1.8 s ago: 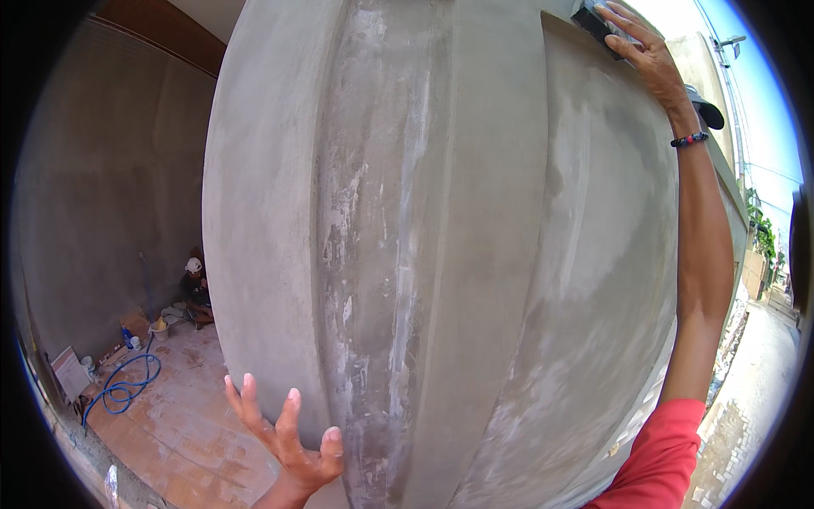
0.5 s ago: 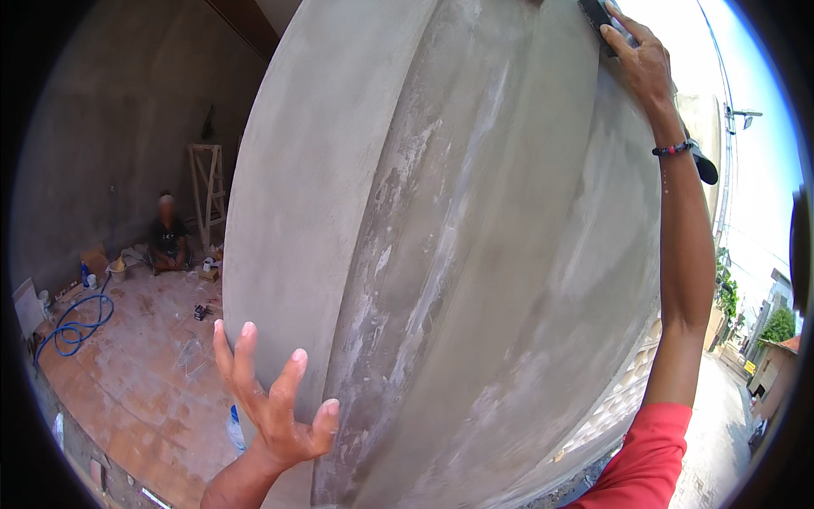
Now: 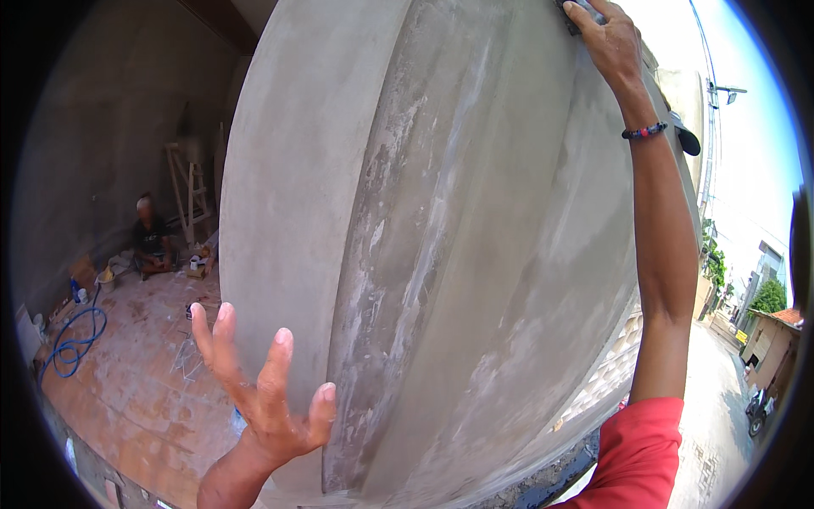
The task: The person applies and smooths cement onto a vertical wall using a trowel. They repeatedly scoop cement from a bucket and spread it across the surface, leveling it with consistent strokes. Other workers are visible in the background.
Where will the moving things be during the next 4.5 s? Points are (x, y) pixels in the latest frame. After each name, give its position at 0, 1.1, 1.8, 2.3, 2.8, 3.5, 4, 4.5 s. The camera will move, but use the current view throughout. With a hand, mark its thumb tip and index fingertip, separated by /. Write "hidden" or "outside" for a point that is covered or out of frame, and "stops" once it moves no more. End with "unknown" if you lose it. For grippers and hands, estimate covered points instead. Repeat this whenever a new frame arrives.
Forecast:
black rectangular smoothing float: (579, 14) (560, 14) (581, 5) (544, 61) (564, 74) (585, 88) (573, 93) (614, 106)
left hand: (318, 385)/(284, 333) (414, 146)/(416, 63) (417, 155)/(420, 76) (410, 159)/(419, 79) (383, 155)/(391, 75) (383, 147)/(386, 71) (386, 147)/(399, 72) (380, 148)/(393, 75)
right hand: (576, 11)/outside (556, 1)/outside outside (536, 86)/(542, 46) (547, 2)/outside (629, 70)/(613, 70) (612, 59)/(598, 62) (626, 78)/(625, 64)

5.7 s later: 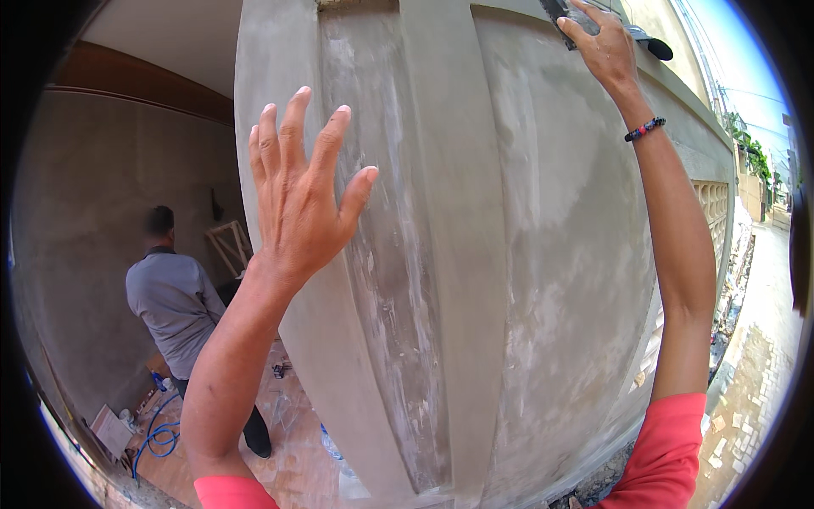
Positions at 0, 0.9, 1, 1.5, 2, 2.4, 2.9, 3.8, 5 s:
black rectangular smoothing float: (567, 19) (579, 24) (580, 24) (584, 24) (569, 18) (555, 12) (541, 0) outside (508, 3)
left hand: (364, 172)/(347, 114) (457, 24)/outside (480, 22)/outside (496, 17)/outside (492, 19)/outside (484, 1)/outside (525, 102)/(491, 41) (536, 100)/(495, 43) (526, 105)/(496, 50)
right hand: (566, 21)/(576, 3) outside (566, 1)/outside (576, 9)/(575, 2) (543, 10)/outside (571, 18)/outside (524, 6)/outside outside outside

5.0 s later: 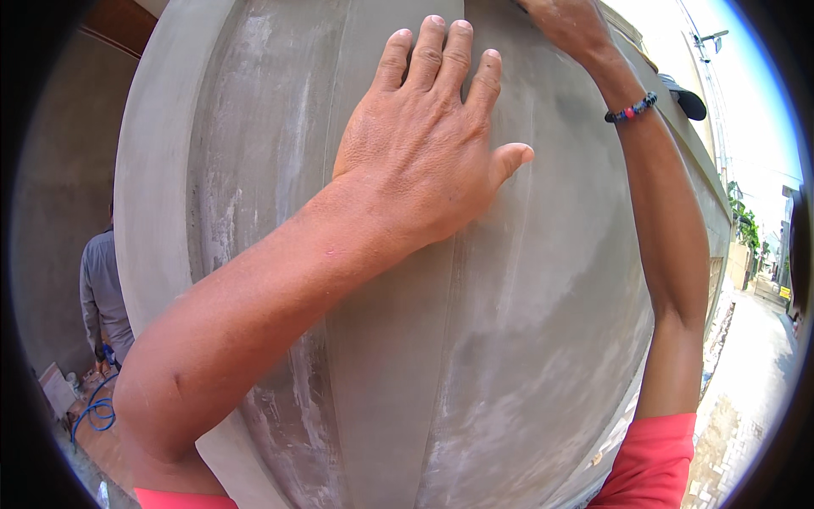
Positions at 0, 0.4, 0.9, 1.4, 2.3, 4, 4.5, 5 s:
black rectangular smoothing float: (521, 5) (542, 16) (631, 63) (625, 60) outside (599, 29) (567, 310) (391, 397)
left hand: (518, 138)/(487, 49) (504, 141)/(472, 51) (505, 143)/(481, 52) (509, 144)/(485, 56) (331, 61)/outside (224, 132)/(193, 60) unknown
right hand: outside (536, 3)/outside (630, 68)/(638, 49) (627, 61)/(629, 42) outside (580, 13)/(575, 1) (613, 318)/(593, 282) (396, 425)/(374, 405)

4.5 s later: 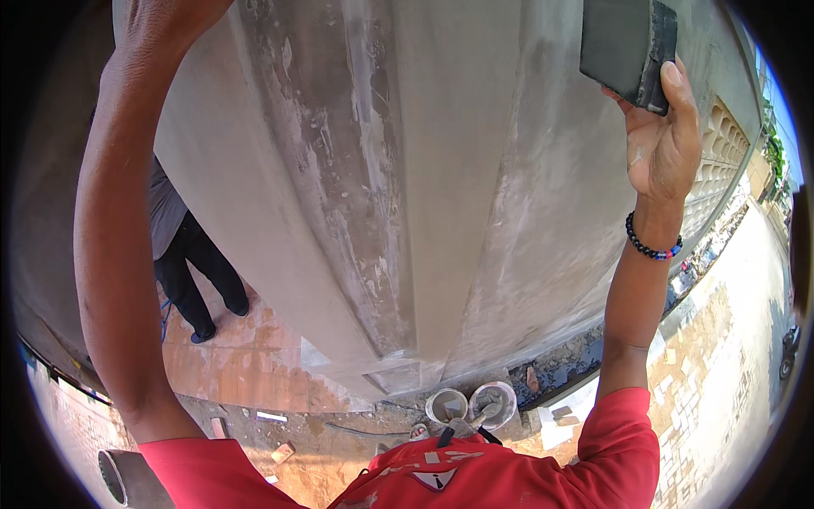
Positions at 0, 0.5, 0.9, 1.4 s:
black rectangular smoothing float: (627, 48) (453, 121) (475, 404) (516, 441)
right hand: (675, 64)/(648, 32) (456, 165)/(439, 124) (478, 418)/(471, 403) (517, 439)/(517, 434)

